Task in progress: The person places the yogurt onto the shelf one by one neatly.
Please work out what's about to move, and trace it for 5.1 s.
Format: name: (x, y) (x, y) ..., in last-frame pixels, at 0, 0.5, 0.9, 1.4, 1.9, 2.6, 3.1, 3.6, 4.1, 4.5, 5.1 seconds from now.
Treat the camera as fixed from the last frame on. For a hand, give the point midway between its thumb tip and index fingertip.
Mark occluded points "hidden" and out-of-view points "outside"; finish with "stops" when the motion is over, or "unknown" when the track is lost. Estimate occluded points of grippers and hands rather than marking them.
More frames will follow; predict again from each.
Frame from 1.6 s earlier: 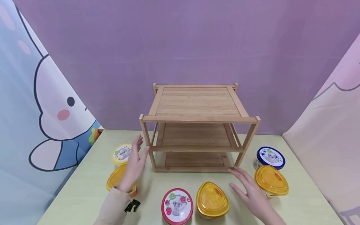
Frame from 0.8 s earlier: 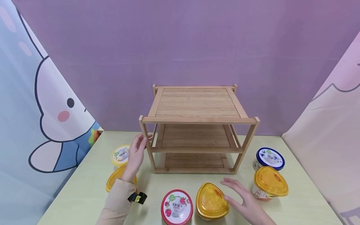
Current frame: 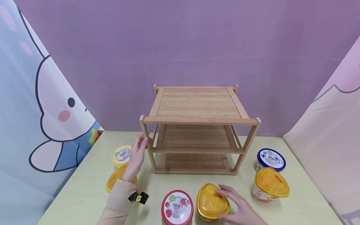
peach yogurt cup with orange lid: (213, 204) (212, 202) (211, 198) (210, 193) (210, 192) (211, 190) (211, 184) (210, 170) (207, 153) (202, 139) (189, 116)
right hand: (215, 204) (212, 204) (211, 201) (211, 194) (210, 194) (212, 195) (214, 186) (214, 170) (212, 151) (207, 137) (195, 110)

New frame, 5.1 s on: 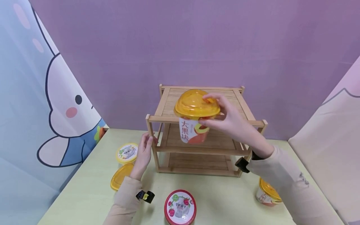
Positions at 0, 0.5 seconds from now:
peach yogurt cup with orange lid: (196, 116) (187, 98)
right hand: (201, 110) (191, 90)

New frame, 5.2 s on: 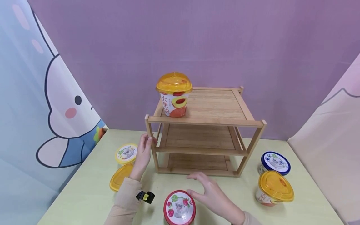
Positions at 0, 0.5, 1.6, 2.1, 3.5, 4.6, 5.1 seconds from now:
strawberry yogurt tub with red lid: (179, 209) (179, 209) (179, 209) (180, 206) (181, 205) (181, 201) (190, 191)
right hand: (185, 185) (181, 201) (176, 214) (177, 210) (179, 207) (181, 203) (190, 194)

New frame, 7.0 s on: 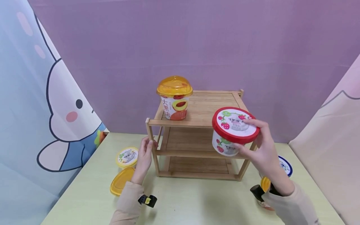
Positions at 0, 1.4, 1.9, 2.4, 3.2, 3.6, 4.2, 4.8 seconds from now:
strawberry yogurt tub with red lid: (233, 131) (237, 102) stops
right hand: (240, 132) (242, 97) (241, 96) (241, 97) (240, 97) (241, 98) (252, 100) (266, 113)

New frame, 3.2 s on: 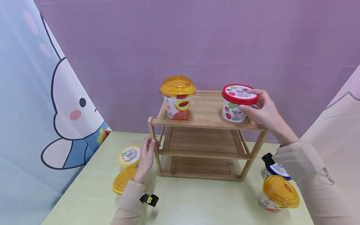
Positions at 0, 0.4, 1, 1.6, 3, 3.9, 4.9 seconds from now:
right hand: (243, 98) (244, 98) (256, 100) (269, 114) (271, 167) (276, 182) (273, 189)

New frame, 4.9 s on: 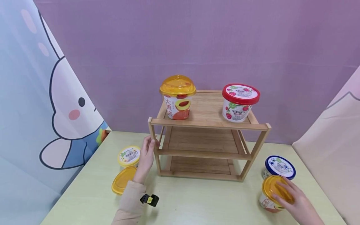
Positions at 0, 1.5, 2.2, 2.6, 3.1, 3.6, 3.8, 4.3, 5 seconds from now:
peach yogurt cup with orange lid: (277, 194) (275, 193) (275, 193) (275, 193) (275, 194) (273, 193) (270, 192) (258, 188) (239, 179)
right hand: (273, 190) (274, 186) (280, 192) (279, 196) (279, 196) (276, 194) (273, 193) (260, 189) (242, 180)

